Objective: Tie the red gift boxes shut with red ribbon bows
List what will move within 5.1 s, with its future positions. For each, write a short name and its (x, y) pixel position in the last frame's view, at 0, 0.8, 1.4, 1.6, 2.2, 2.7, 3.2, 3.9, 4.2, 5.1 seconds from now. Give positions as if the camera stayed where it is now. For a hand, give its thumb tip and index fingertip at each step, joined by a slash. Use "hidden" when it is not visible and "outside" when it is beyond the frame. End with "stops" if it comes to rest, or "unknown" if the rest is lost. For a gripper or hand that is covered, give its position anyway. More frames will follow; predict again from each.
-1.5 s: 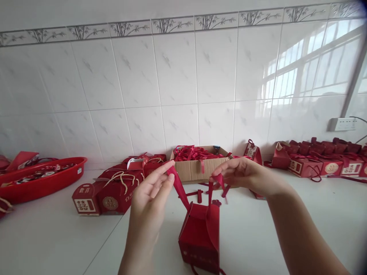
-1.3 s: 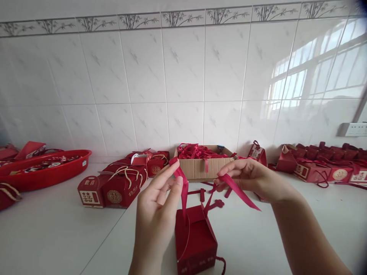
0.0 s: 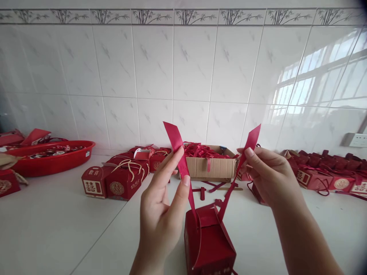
red gift box with red cord handle: (209, 243) (208, 247) (208, 247) (206, 247) (207, 246) (207, 246) (207, 246) (207, 247) (206, 249) (203, 251)
red satin ribbon: (189, 192) (191, 194) (187, 196) (187, 194) (209, 170) (209, 175) (204, 185) (206, 192) (209, 203) (201, 226)
left hand: (190, 175)/(182, 149) (194, 176)/(193, 156) (189, 175)/(178, 150) (188, 171)/(184, 154) (203, 175)/(191, 158) (206, 176)/(193, 163) (198, 178)/(192, 166) (176, 171)/(167, 162) (164, 173)/(156, 163) (143, 228)/(155, 221)
right hand: (244, 153)/(240, 158) (239, 160)/(231, 161) (245, 156)/(240, 160) (241, 158)/(235, 161) (216, 172)/(205, 177) (210, 175)/(200, 179) (220, 185)/(205, 188) (232, 179)/(242, 196) (235, 190)/(251, 206) (247, 229)/(250, 244)

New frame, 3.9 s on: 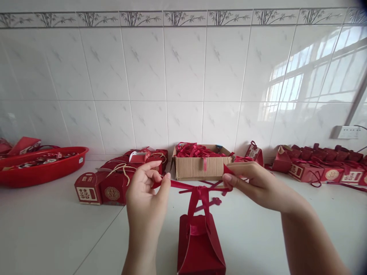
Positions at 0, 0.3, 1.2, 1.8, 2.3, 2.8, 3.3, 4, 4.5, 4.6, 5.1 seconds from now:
red gift box with red cord handle: (200, 246) (200, 248) (202, 251) (204, 201) (203, 190) stops
red satin ribbon: (199, 192) (203, 203) (199, 226) (203, 186) (202, 179) stops
left hand: (169, 172)/(160, 164) (157, 175)/(149, 165) (140, 232)/(151, 224) (191, 196)/(196, 199) (183, 200)/(185, 195) stops
right hand: (224, 177)/(235, 193) (229, 188)/(245, 202) (243, 226)/(248, 241) (217, 187)/(207, 185) (219, 200)/(212, 193) (216, 202)/(211, 197) stops

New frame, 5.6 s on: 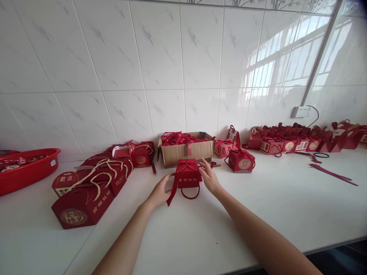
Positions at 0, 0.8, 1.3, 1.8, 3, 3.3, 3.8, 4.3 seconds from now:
red gift box with red cord handle: (188, 173) (179, 188) (179, 189) (180, 189) (187, 195) (182, 196) (180, 197) (181, 198)
red satin ribbon: (187, 164) (179, 176) (179, 177) (181, 177) (184, 176) stops
left hand: (174, 189)/(175, 174) (169, 169)/(175, 176) (169, 169)/(170, 178) (170, 171)/(169, 176) (170, 175)/(165, 186) (168, 173)/(164, 168) (181, 173)/(183, 173) (183, 174)/(184, 173)
right hand: (201, 167)/(201, 158) (186, 177)/(195, 183) (186, 177)/(193, 188) (188, 178)/(194, 185) (195, 172)/(190, 169) (191, 178)/(186, 169) (188, 179)/(189, 174) (184, 178)/(182, 180)

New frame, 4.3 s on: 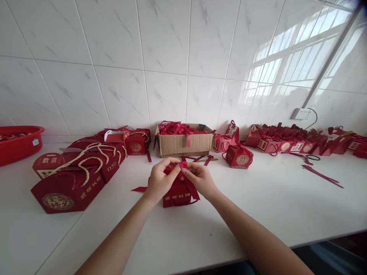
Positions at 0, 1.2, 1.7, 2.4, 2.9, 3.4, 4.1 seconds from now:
red gift box with red cord handle: (177, 189) (185, 189) (189, 192) (187, 195) (179, 200) (182, 195) (183, 190)
red satin ribbon: (183, 167) (188, 165) (189, 167) (181, 175) (176, 175) (183, 167) (181, 169)
left hand: (182, 164)/(182, 164) (182, 169)/(168, 172) (179, 174)/(171, 179) (175, 171)/(183, 172) (165, 159)/(163, 164) (181, 166)/(179, 169) (183, 172)/(179, 171)
right hand: (182, 169)/(180, 171) (189, 163)/(191, 170) (190, 163)/(191, 171) (188, 175)/(179, 175) (179, 174)/(180, 184) (183, 168)/(183, 174) (185, 169)/(183, 171)

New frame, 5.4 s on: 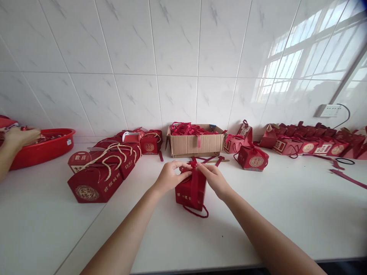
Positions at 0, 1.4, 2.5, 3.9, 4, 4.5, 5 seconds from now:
red satin ribbon: (194, 167) (194, 175) (190, 179) (189, 178) (189, 178) (193, 175) (192, 173)
left hand: (193, 172)/(193, 170) (189, 174)/(191, 174) (185, 176)/(189, 176) (188, 175)/(184, 178) (188, 174)/(182, 177) (194, 173)/(183, 176) (195, 169)/(187, 175)
right hand: (197, 162)/(194, 175) (205, 166)/(210, 182) (203, 177)/(186, 184) (202, 177)/(186, 184) (202, 177)/(186, 185) (200, 172)/(193, 175) (199, 168)/(194, 170)

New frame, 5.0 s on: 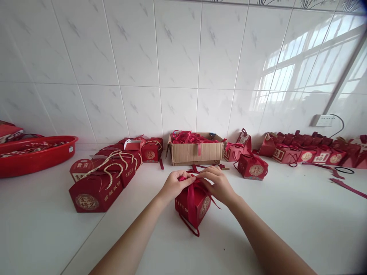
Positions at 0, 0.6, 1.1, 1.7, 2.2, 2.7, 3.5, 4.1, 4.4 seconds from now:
left hand: (197, 177)/(189, 184) (198, 180)/(191, 183) (199, 183)/(185, 187) (197, 181)/(185, 186) (199, 185)/(181, 186) (198, 185)/(183, 185) (201, 184)/(184, 187) (195, 176)/(188, 182) (187, 167)/(191, 177)
right hand: (200, 177)/(196, 179) (205, 175)/(201, 179) (207, 172)/(204, 177) (205, 172)/(204, 177) (208, 171)/(206, 176) (204, 170)/(203, 176) (200, 172)/(206, 180) (203, 170)/(205, 179) (208, 165)/(205, 177)

